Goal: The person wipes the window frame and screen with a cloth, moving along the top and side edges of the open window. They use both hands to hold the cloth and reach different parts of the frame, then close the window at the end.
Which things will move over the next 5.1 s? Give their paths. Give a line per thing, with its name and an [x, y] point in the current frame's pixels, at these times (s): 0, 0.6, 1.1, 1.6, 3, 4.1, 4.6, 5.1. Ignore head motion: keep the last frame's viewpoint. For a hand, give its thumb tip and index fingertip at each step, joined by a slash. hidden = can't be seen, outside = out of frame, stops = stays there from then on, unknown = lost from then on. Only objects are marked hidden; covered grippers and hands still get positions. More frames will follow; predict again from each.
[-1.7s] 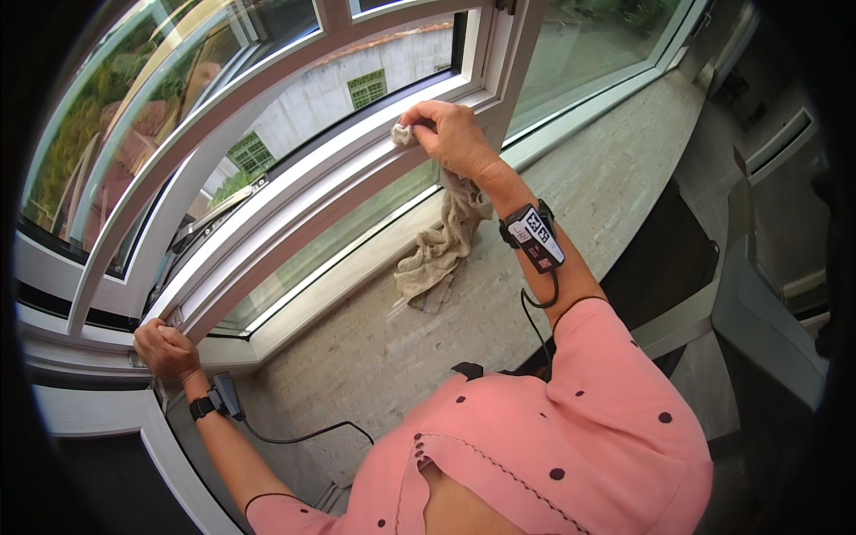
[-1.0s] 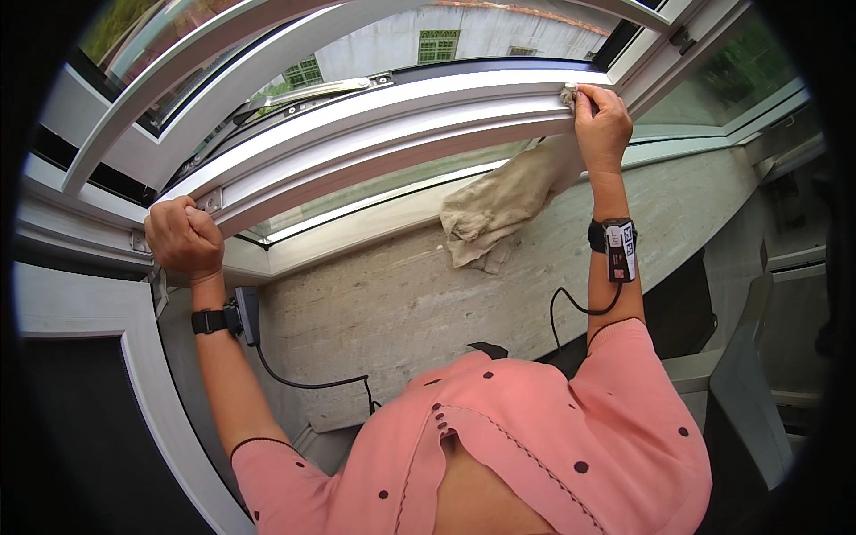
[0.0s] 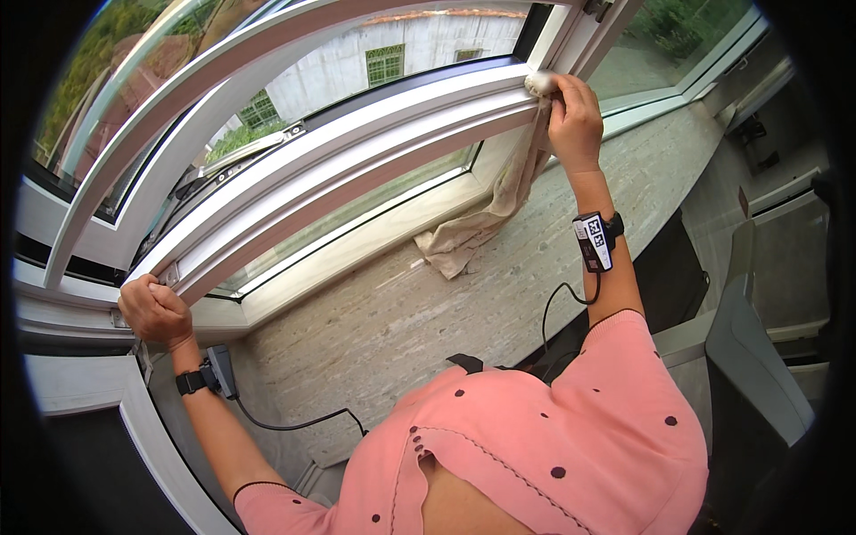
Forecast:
beige cleaning cloth: [503, 201] [501, 203] [485, 196] [270, 191] [289, 245] [242, 295] [211, 328] [220, 325]
left hand: [150, 285]/[152, 279] [150, 280]/[152, 276] [150, 284]/[153, 281] [153, 277]/[154, 274] [167, 269]/[165, 272] [238, 324]/[228, 323] [305, 376]/[284, 369] [331, 375]/[292, 366]
right hand: [560, 94]/[557, 75] [534, 90]/[522, 80] [547, 83]/[549, 77] [305, 185]/[298, 176] [173, 191]/[174, 175] [186, 236]/[175, 230] [136, 288]/[130, 284] [132, 267]/[128, 263]

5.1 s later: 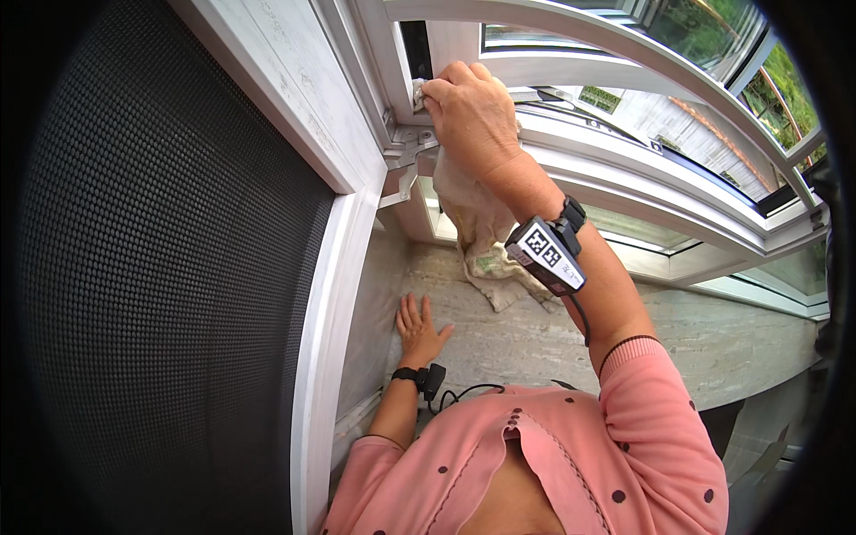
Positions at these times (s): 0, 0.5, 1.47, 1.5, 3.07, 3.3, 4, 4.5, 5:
beige cleaning cloth: [479, 221] [480, 213] [492, 214] [489, 211] [671, 285] [712, 271] [725, 256] [734, 254] [642, 195]
right hand: [431, 98]/[428, 91] [447, 105]/[434, 98] [454, 120]/[442, 106] [450, 114]/[439, 102] [745, 210]/[742, 198] [794, 215]/[798, 206] [805, 184]/[810, 174] [787, 175]/[804, 156] [579, 31]/[582, 18]

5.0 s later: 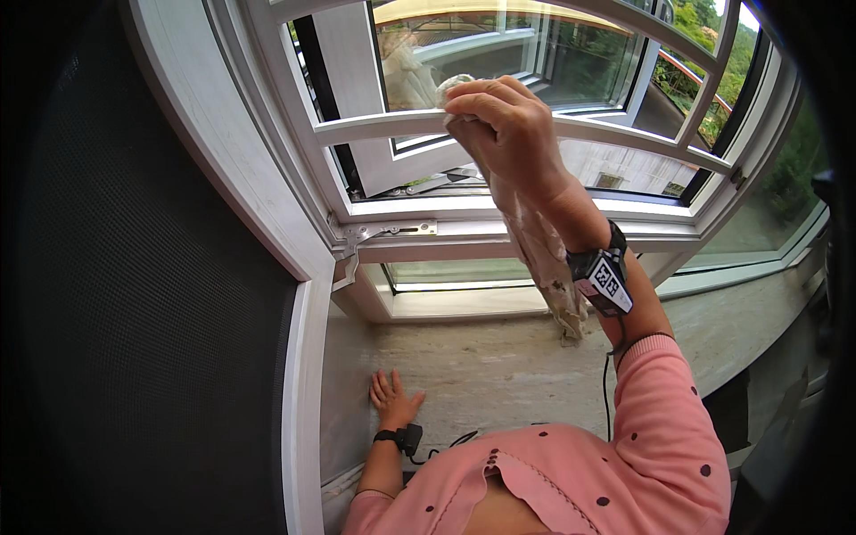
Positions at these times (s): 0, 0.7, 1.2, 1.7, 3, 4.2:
beige cleaning cloth: [532, 234] [441, 243] [630, 268] [342, 207] [553, 164] [683, 186]
right hand: [456, 123]/[455, 113] [465, 133]/[471, 129] [657, 152]/[660, 148] [306, 70]/[301, 48] [604, 22]/outside [744, 64]/[737, 57]

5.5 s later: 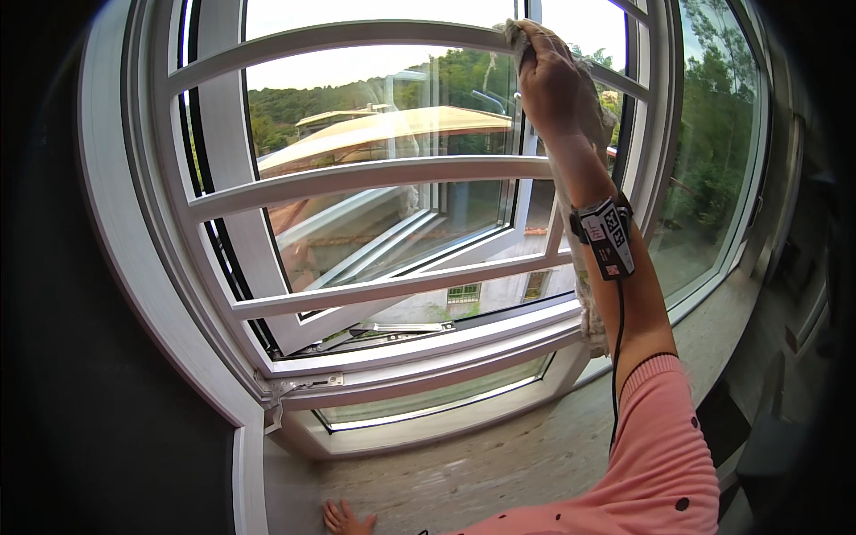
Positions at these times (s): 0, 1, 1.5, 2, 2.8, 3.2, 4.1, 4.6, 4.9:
beige cleaning cloth: [588, 254] [487, 380] [439, 426] [313, 443] [337, 448] [339, 470] [346, 470] [369, 447] [416, 435]

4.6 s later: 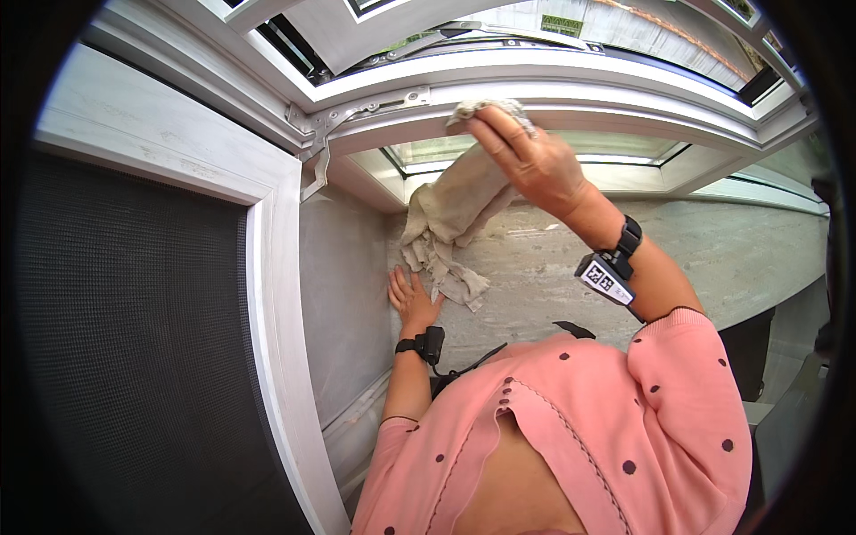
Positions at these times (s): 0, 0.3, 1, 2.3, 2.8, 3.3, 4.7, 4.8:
beige cleaning cloth: [457, 207] [532, 200] [493, 195] [506, 166] [515, 170] [494, 190] [491, 173] [493, 173]
right hand: [502, 143]/[469, 118] [579, 110]/[570, 91] [462, 115]/[438, 92] [488, 79]/[451, 98] [475, 88]/[464, 83] [472, 111]/[463, 95] [437, 91]/[429, 68] [440, 91]/[431, 68]

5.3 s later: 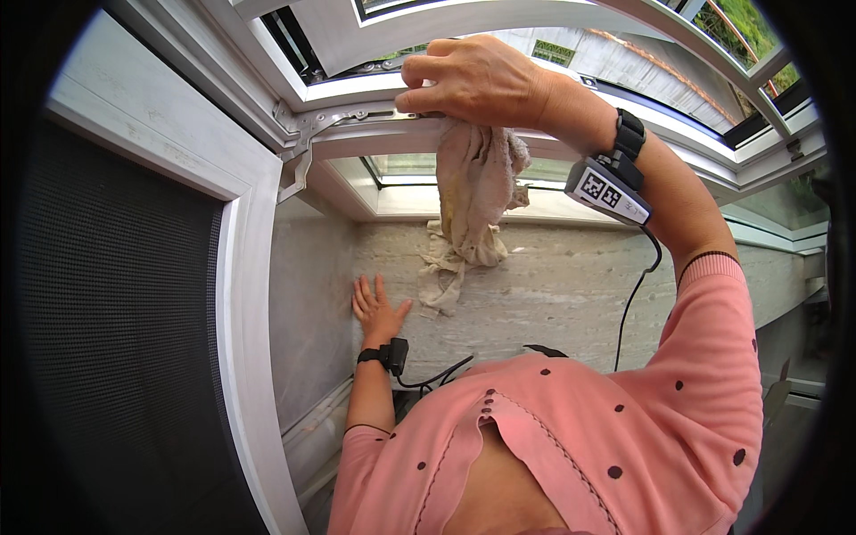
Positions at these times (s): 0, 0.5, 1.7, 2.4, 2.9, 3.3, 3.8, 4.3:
right hand: [429, 99]/[415, 100] [447, 99]/[442, 96] [434, 106]/[432, 108] [431, 103]/[431, 100] [436, 100]/[434, 96] [438, 108]/[434, 108] [430, 102]/[432, 98] [438, 109]/[431, 109]

